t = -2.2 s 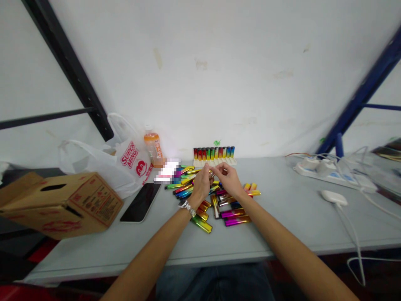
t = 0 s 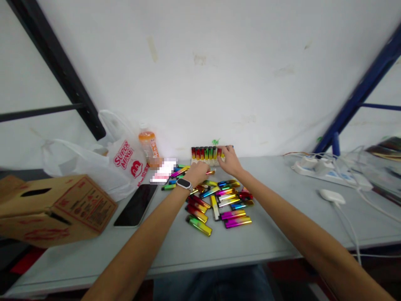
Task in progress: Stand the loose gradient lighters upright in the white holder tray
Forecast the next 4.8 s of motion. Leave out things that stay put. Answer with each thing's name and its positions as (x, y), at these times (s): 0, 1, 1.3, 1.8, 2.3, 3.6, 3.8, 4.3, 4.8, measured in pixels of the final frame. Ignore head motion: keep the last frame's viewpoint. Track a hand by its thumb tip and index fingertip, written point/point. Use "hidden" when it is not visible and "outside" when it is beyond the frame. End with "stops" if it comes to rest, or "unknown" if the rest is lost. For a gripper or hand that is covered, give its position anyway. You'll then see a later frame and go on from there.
pink-gold gradient lighter: (209, 173) (204, 172) (203, 172) (204, 173) (212, 172) (221, 152) stops
red-gold gradient lighter: hidden (261, 200) (270, 203) (270, 203) (270, 203) (270, 203) (270, 203) (270, 203) hidden
left hand: (210, 173)/(208, 175) (210, 165)/(209, 175) (207, 168)/(206, 178) (210, 166)/(207, 179) (212, 168)/(214, 176) (220, 178)/(219, 179) (220, 178)/(218, 180) (223, 181)/(221, 181) (239, 192)/(237, 183)
right hand: (219, 157)/(217, 147) (219, 165)/(214, 174) (218, 167)/(213, 176) (217, 168)/(212, 179) (212, 169)/(216, 172) (220, 151)/(217, 150) (220, 150)/(216, 149) (220, 151)/(219, 147) (255, 176)/(246, 168)

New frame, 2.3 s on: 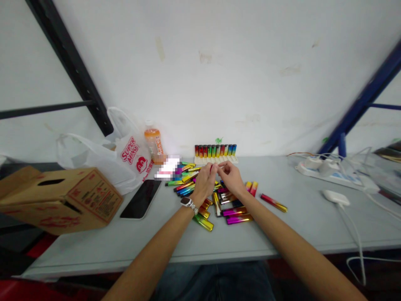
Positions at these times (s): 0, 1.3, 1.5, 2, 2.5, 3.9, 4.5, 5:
pink-gold gradient lighter: (215, 169) (224, 150) stops
magenta-gold gradient lighter: (239, 219) (239, 219) (239, 219) (239, 219) (239, 219) (233, 195) (233, 199) (233, 199)
magenta-gold gradient lighter: (234, 212) (234, 212) (234, 212) (234, 212) (234, 212) (230, 191) stops
left hand: (215, 165)/(217, 173) (222, 175)/(221, 177) (222, 175)/(220, 177) (225, 178)/(223, 178) (241, 189)/(239, 180) (215, 171)/(221, 171) (206, 170)/(211, 171) (219, 168)/(217, 170)
right hand: (215, 166)/(218, 169) (223, 149)/(220, 148) (222, 148)/(219, 147) (223, 149)/(222, 145) (257, 174)/(249, 166) (224, 171)/(222, 170) (224, 177)/(221, 176) (214, 174)/(213, 176)

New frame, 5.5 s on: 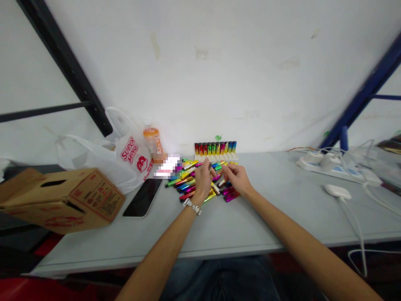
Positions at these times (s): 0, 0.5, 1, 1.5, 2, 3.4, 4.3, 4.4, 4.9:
gold gradient lighter: (210, 171) (209, 172) (217, 167) (224, 164) (229, 148) stops
blue-magenta gradient lighter: hidden hidden hidden hidden (216, 174) (212, 165) (214, 166) (213, 166) (210, 170)
left hand: (208, 160)/(213, 176) (201, 157)/(212, 174) unknown
right hand: (222, 166)/(224, 178) (221, 166)/(219, 178) (220, 167)/(219, 173) (226, 161)/(227, 158) (229, 147)/(226, 146) (224, 160)/(222, 164) (221, 162)/(220, 169) (222, 162)/(222, 171) (220, 163)/(218, 171)

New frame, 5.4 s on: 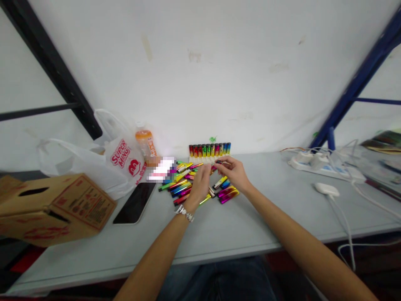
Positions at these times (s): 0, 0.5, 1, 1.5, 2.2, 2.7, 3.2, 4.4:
blue-magenta gradient lighter: (214, 167) (230, 149) stops
left hand: (209, 165)/(213, 171) (220, 183)/(218, 182) (218, 184)/(216, 182) (216, 174)/(213, 176) (219, 182)/(217, 181) (215, 171)/(215, 173) (212, 167)/(204, 180) (207, 165)/(213, 176)
right hand: (215, 165)/(216, 162) (228, 149)/(228, 148) (227, 148)/(225, 144) (217, 159)/(215, 154) (225, 163)/(221, 164) (226, 160)/(223, 162) (217, 167)/(214, 168) (210, 167)/(214, 173)

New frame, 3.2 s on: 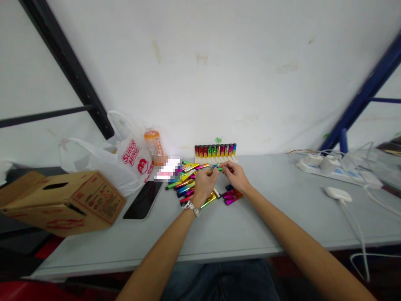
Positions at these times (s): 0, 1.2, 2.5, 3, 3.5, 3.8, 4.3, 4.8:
green-gold gradient lighter: (212, 171) (216, 169) (216, 151) stops
blue-gold gradient lighter: hidden hidden hidden (208, 178) (209, 175) (210, 169) (210, 168) (205, 172)
left hand: (218, 168)/(210, 181) (213, 165)/(218, 176) (209, 179)/(209, 179) (210, 179)/(210, 178) (211, 179)/(210, 177) (213, 170)/(213, 170) (216, 168)/(215, 172) (212, 167)/(207, 180)
right hand: (223, 167)/(219, 168) (215, 167)/(219, 173) (214, 151)/(212, 152) (215, 151)/(213, 153) (214, 150)/(212, 150) (213, 153)/(213, 155) (216, 164)/(217, 180) (220, 163)/(217, 179)

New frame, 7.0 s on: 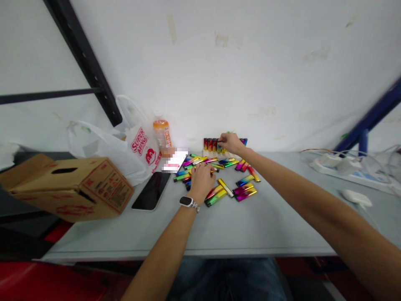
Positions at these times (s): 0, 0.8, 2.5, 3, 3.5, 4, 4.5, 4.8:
crimson-gold gradient lighter: hidden hidden (218, 165) (224, 163) (218, 167) (216, 167) (229, 165) (220, 155)
left hand: (213, 175)/(214, 172) (209, 176)/(214, 172) (226, 164)/(219, 161) (226, 164)/(226, 172) (225, 161)/(221, 174) (224, 162)/(222, 173) unknown
right hand: (220, 144)/(219, 144) (219, 142)/(217, 142) (230, 157)/(230, 167) (231, 161)/(228, 159) (234, 160)/(232, 167) (233, 160)/(232, 171) (228, 162)/(227, 163) (222, 152)/(224, 150)

